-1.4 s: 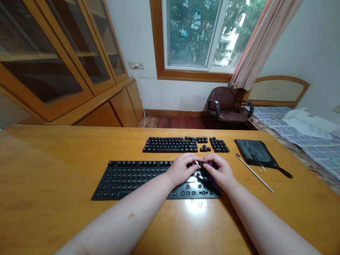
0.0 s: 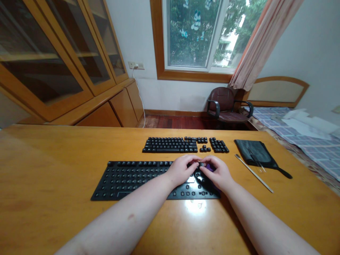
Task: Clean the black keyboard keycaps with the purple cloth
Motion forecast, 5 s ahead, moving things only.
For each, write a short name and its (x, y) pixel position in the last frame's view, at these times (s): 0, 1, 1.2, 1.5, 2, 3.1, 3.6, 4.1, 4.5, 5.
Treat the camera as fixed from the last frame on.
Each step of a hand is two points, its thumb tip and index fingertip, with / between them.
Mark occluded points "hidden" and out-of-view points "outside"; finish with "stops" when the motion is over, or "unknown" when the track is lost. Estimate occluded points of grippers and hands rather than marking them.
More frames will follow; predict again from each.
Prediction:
purple cloth: (210, 169) (208, 169) (208, 169) (213, 176) (221, 178) (225, 184) (226, 185) (243, 173) (240, 146) (228, 144)
black keycap: (201, 164) (200, 165) (200, 165) (204, 162) (210, 164) (208, 169) (208, 171) (206, 169) stops
left hand: (198, 164)/(202, 161) (197, 163)/(201, 162) (197, 163)/(201, 162) (197, 163)/(201, 162) (199, 168)/(204, 168) (201, 177)/(208, 168) (202, 177)/(207, 169) (198, 166)/(201, 164) stops
right hand: (201, 167)/(201, 164) (199, 168)/(200, 166) (199, 168)/(201, 166) (204, 164)/(205, 161) (211, 165)/(210, 163) (209, 171)/(208, 170) (208, 167)/(208, 167) (229, 147)/(231, 151) (225, 138)/(225, 137) (216, 138)/(215, 137)

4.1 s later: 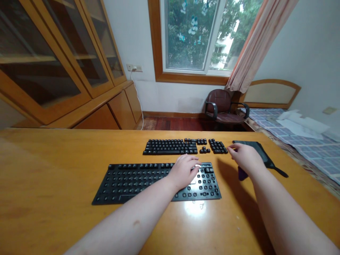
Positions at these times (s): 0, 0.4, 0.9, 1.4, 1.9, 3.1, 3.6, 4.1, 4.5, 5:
purple cloth: (242, 174) (239, 147) (228, 145) (230, 141) (208, 174) (208, 174) (208, 173) (207, 168) (206, 170) (202, 173)
black keycap: (213, 140) (213, 140) (213, 138) (218, 131) (200, 159) (203, 163) (196, 158) (195, 156) (200, 164) (198, 163)
left hand: (199, 167)/(202, 165) (198, 166)/(202, 165) (197, 166)/(201, 165) (197, 166)/(201, 165) (197, 162)/(200, 159) (199, 166)/(205, 161) (195, 162)/(200, 154) (194, 160)/(196, 154) (200, 168)/(198, 161) (198, 166)/(196, 162)
right hand: (229, 148)/(230, 152) (224, 139)/(224, 138) (215, 139)/(214, 138) (219, 133)/(218, 133) (202, 161)/(203, 157) (201, 165)/(200, 161) (206, 166)/(201, 160) (214, 157)/(211, 151) (211, 160)/(210, 159) (201, 165)/(199, 161)

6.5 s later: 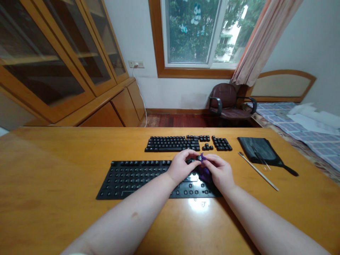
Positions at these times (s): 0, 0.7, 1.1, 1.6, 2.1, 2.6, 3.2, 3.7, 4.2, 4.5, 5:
purple cloth: (205, 170) (205, 171) (205, 171) (204, 171) (204, 169) (204, 170) (208, 172) (217, 168) (216, 167) hidden hidden
black keycap: (200, 158) (200, 159) (200, 161) (200, 159) hidden hidden (199, 158) (216, 152) (205, 166) stops
left hand: (200, 162)/(199, 155) (199, 161)/(201, 155) (199, 163)/(200, 158) (199, 161)/(201, 156) (198, 163)/(203, 160) (199, 163)/(203, 161) (199, 162)/(196, 159) (201, 165)/(202, 161) (202, 170)/(203, 164) (202, 171)/(203, 164) (203, 172)/(204, 168)
right hand: (204, 161)/(202, 159) (203, 161)/(200, 156) (203, 161)/(202, 162) (204, 160)/(203, 159) (200, 164)/(202, 157) (201, 161)/(202, 155) (205, 162)/(203, 158) (217, 155)/(215, 150) (209, 168)/(205, 166) (207, 169)/(203, 168) (207, 165)/(205, 165)

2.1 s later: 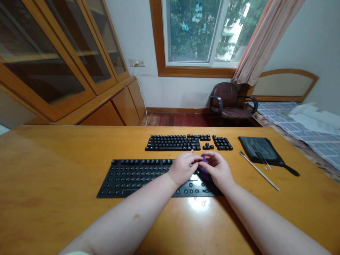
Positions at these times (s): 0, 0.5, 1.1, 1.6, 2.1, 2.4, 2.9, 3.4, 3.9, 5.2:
purple cloth: (204, 169) (205, 169) (209, 171) (218, 168) (216, 166) hidden hidden hidden hidden (211, 168)
black keycap: hidden hidden (199, 158) (217, 151) (206, 165) (205, 166) (205, 166) (205, 167) (205, 167) hidden
black keycap: (214, 136) (214, 136) (214, 136) (214, 136) (214, 136) (214, 136) (214, 136) (214, 136) (212, 134) (203, 163)
left hand: (199, 162)/(203, 160) (199, 163)/(203, 160) (200, 161)/(196, 158) (202, 165)/(203, 160) (203, 170)/(203, 163) (203, 170)/(203, 164) (203, 171)/(204, 167) (201, 168)/(203, 166) (201, 167)/(202, 166) (201, 170)/(206, 164)
right hand: (200, 163)/(203, 156) (202, 160)/(203, 154) (206, 161)/(204, 157) (217, 154)/(216, 149) (209, 167)/(205, 166) (207, 168)/(203, 167) (207, 164)/(205, 164) (229, 135)/(235, 135) (212, 134)/(214, 133) (204, 166)/(204, 159)

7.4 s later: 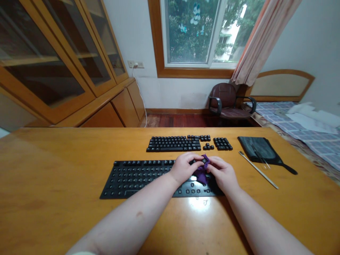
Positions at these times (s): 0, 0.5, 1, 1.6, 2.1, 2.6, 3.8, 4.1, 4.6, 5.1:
right hand: (206, 165)/(203, 160) (207, 164)/(204, 163) (208, 163)/(205, 164) (207, 163)/(204, 162) (207, 163)/(204, 159) (207, 163)/(204, 159) (210, 160)/(213, 160) (208, 161)/(209, 160) stops

